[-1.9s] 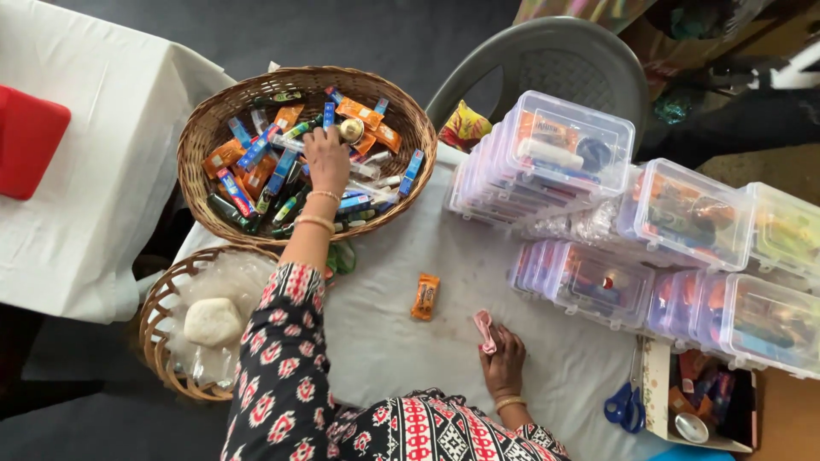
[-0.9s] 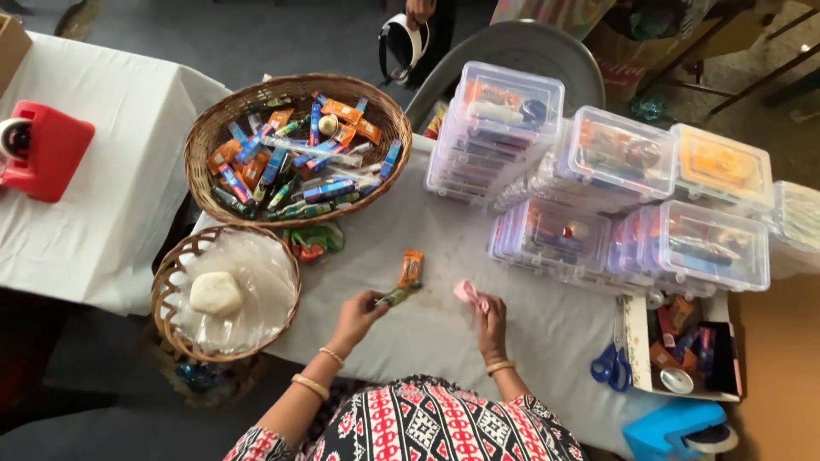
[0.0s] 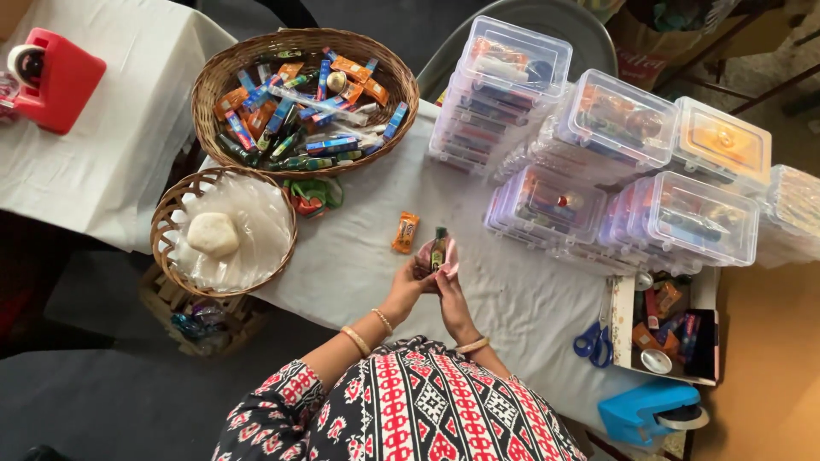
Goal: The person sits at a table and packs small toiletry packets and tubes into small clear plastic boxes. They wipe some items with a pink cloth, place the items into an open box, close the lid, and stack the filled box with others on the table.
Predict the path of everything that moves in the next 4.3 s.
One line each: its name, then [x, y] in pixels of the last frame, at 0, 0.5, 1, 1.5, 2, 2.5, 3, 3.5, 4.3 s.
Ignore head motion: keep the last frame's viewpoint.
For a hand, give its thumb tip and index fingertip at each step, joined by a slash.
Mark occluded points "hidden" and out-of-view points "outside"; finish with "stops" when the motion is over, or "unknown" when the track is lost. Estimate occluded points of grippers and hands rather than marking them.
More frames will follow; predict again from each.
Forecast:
pink cloth: [438, 260] [444, 248] [454, 273] [454, 278] [455, 279] [453, 278] [451, 277] [453, 274] [454, 268]
small dark green bottle: [438, 251] [439, 277] [372, 229] stops
small blue toothpaste carton: [370, 65] [370, 65] [370, 65] [370, 65] [370, 65] [370, 65] [370, 65] [346, 77] [380, 175]
left hand: [437, 273]/[434, 266] [432, 295]/[428, 287] [372, 247]/[367, 243] [367, 226]/[356, 218] [313, 101]/[304, 91] [356, 103]/[361, 79] [334, 125]/[332, 109] [356, 109]/[350, 106] [359, 195]/[362, 183]
right hand: [445, 271]/[447, 248] [453, 252]/[447, 241] [452, 279]/[459, 263] [448, 285]/[456, 263] [451, 288]/[458, 264] [449, 288]/[457, 263] [448, 286]/[456, 261] [449, 285]/[457, 261] [454, 277]/[459, 257]

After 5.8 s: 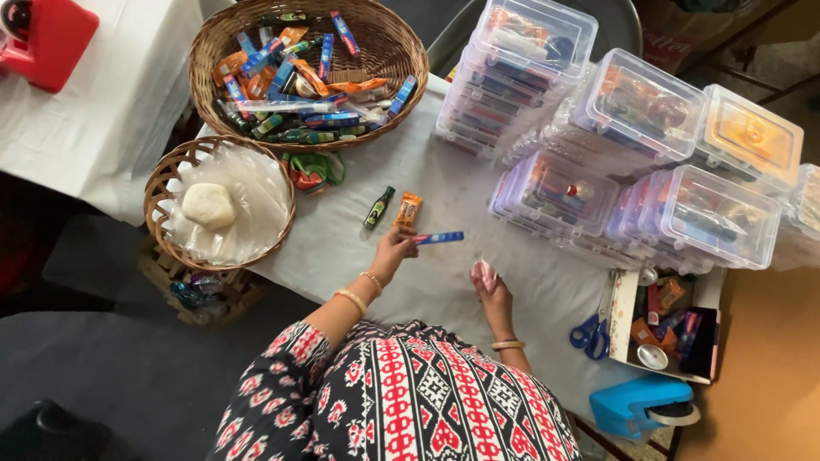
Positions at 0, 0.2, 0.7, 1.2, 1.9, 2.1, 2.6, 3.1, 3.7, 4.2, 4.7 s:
pink cloth: [483, 274] [479, 288] [467, 304] stops
white toothbrush in clear wrapper: [284, 106] [284, 106] [284, 106] [312, 94] [371, 63] stops
left hand: [414, 238]/[415, 233] [416, 240]/[411, 233] [325, 152]/[321, 149] [323, 123]/[306, 91] [308, 124]/[299, 102] [286, 130]/[275, 108] [272, 126]/[269, 117] [290, 135]/[284, 113] [294, 125]/[287, 115] [258, 105]/[253, 95] [303, 105]/[305, 81]
right hand: [474, 277]/[482, 267] [470, 297]/[482, 284] [460, 325]/[473, 307] [459, 330]/[471, 306] [458, 327]/[471, 298] stops

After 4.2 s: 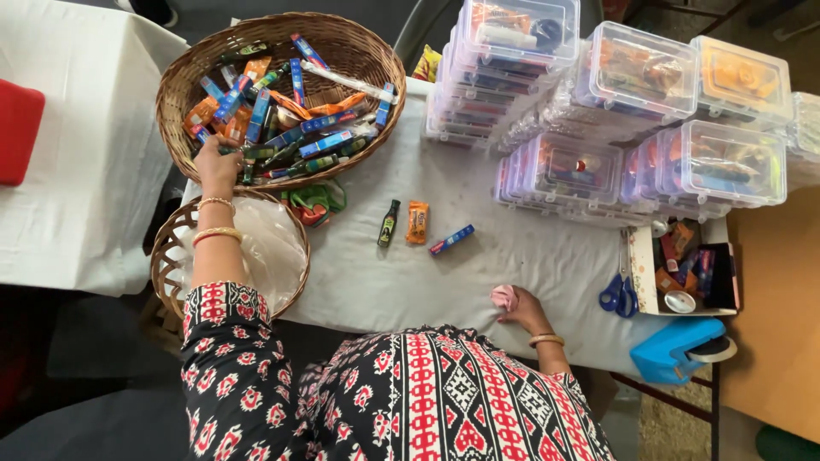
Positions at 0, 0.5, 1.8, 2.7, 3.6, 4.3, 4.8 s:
pink cloth: [504, 298] [502, 298] [503, 302] [506, 286] [526, 279] [547, 288] [547, 288]
small round gold-lidded jar: hidden hidden [289, 125] [406, 256] [495, 271] [485, 262] [486, 261]
left hand: [242, 154]/[234, 145] [289, 142]/[285, 117] [294, 139]/[280, 118] [413, 263]/[409, 237] [502, 285]/[500, 259] [491, 268]/[484, 250] [492, 265]/[484, 249]
right hand: [498, 322]/[501, 291] [497, 321]/[502, 290] [499, 325]/[504, 293] [501, 291]/[500, 278] [521, 289]/[534, 277] [715, 285]/[742, 271] [713, 289]/[735, 274]

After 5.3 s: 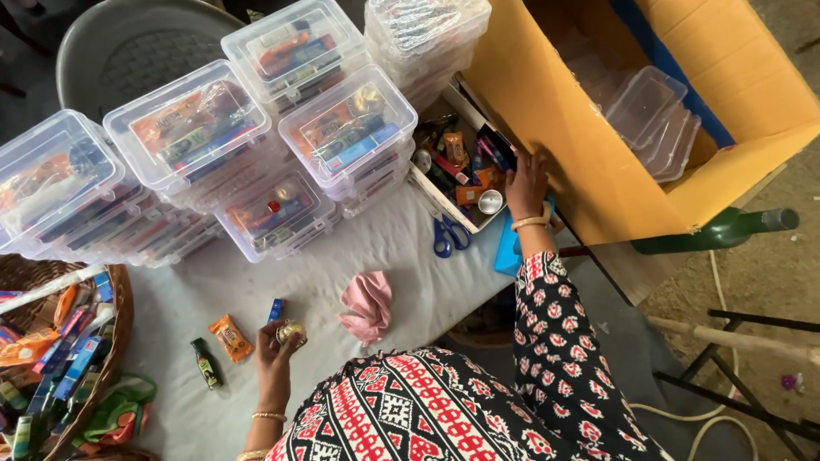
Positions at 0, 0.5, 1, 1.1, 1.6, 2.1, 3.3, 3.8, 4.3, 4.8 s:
pink cloth: [366, 306] [366, 306] [419, 242] [456, 205] [472, 202] [462, 212] [314, 293] [364, 285] [336, 278] [345, 310]
small round gold-lidded jar: [290, 334] [300, 336] [302, 339] [302, 342] [300, 345] [303, 344] [346, 307] [330, 298] [335, 303] [325, 312]
left hand: [295, 336]/[284, 325] [304, 336]/[297, 325] [308, 341]/[307, 328] [306, 342]/[304, 329] [303, 344]/[302, 332] [305, 342]/[304, 332] [358, 316]/[347, 297] [340, 301]/[321, 279] [346, 304]/[335, 289] [333, 313]/[320, 301]
right hand: [509, 172]/[518, 150] [378, 283]/[373, 261] [435, 234]/[428, 229] [474, 199]/[470, 193] [479, 163]/[491, 163] [448, 197]/[459, 171] [355, 285]/[337, 285] [379, 276]/[372, 266] [346, 313]/[339, 287] [355, 331]/[344, 327]

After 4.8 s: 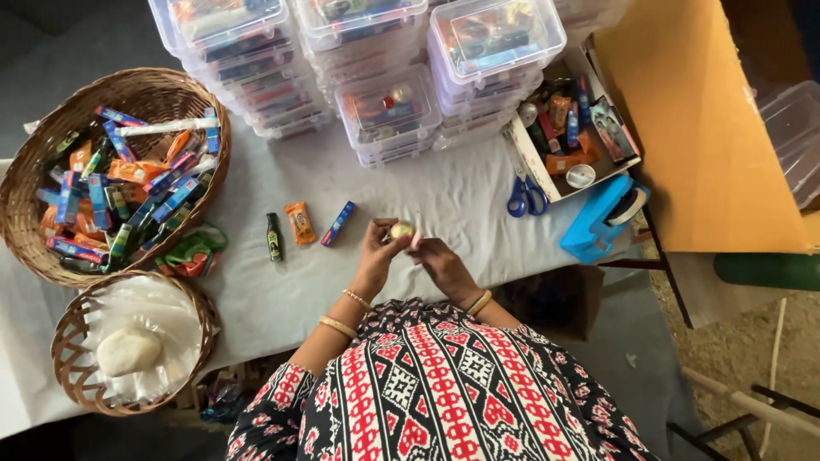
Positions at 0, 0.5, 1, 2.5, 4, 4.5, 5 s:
pink cloth: [416, 238] [468, 208] [456, 226] [464, 235] stops
small round gold-lidded jar: [401, 232] [308, 269] [297, 268] [306, 268] stops
left hand: [405, 237]/[396, 223] [311, 271]/[306, 257] [305, 273]/[283, 253] [317, 332]/[313, 312] [329, 349]/[332, 334] [334, 334]/[337, 321] [362, 285]/[362, 276]
right hand: [421, 259]/[412, 252] [467, 235]/[470, 217] [452, 264]/[453, 239] outside unknown

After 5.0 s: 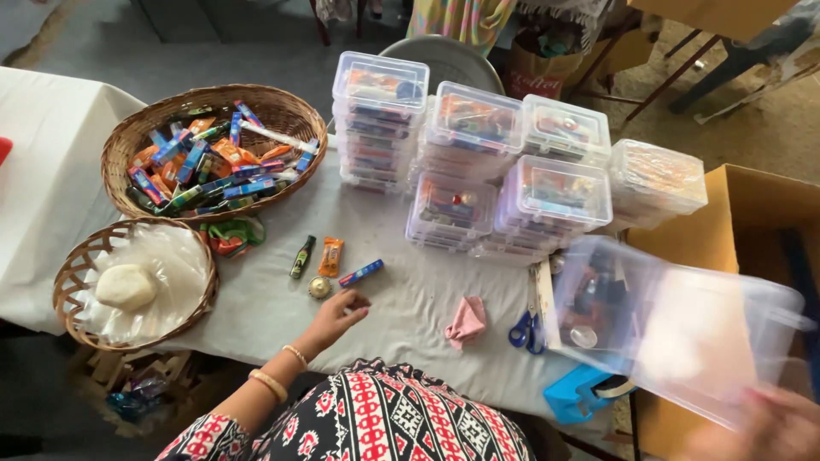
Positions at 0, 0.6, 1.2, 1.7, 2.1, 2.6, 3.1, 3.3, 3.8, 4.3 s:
pink cloth: [465, 321] [465, 321] [395, 277] [338, 269] [335, 307] [324, 301] [345, 255] [369, 264] [376, 267] [376, 284]
empty clear plastic hinged box: hidden [371, 291] [360, 271] [365, 270] [357, 269] [352, 269] [345, 295] [344, 298] [346, 295] [354, 282]
left hand: [364, 312]/[367, 305] [317, 286]/[324, 268] [309, 280]/[314, 259] [316, 275]/[321, 258] [305, 260]/[309, 251] [305, 264]/[309, 254] [315, 284]/[322, 274] [305, 285]/[313, 274] [307, 282]/[314, 270] [304, 278]/[310, 266]

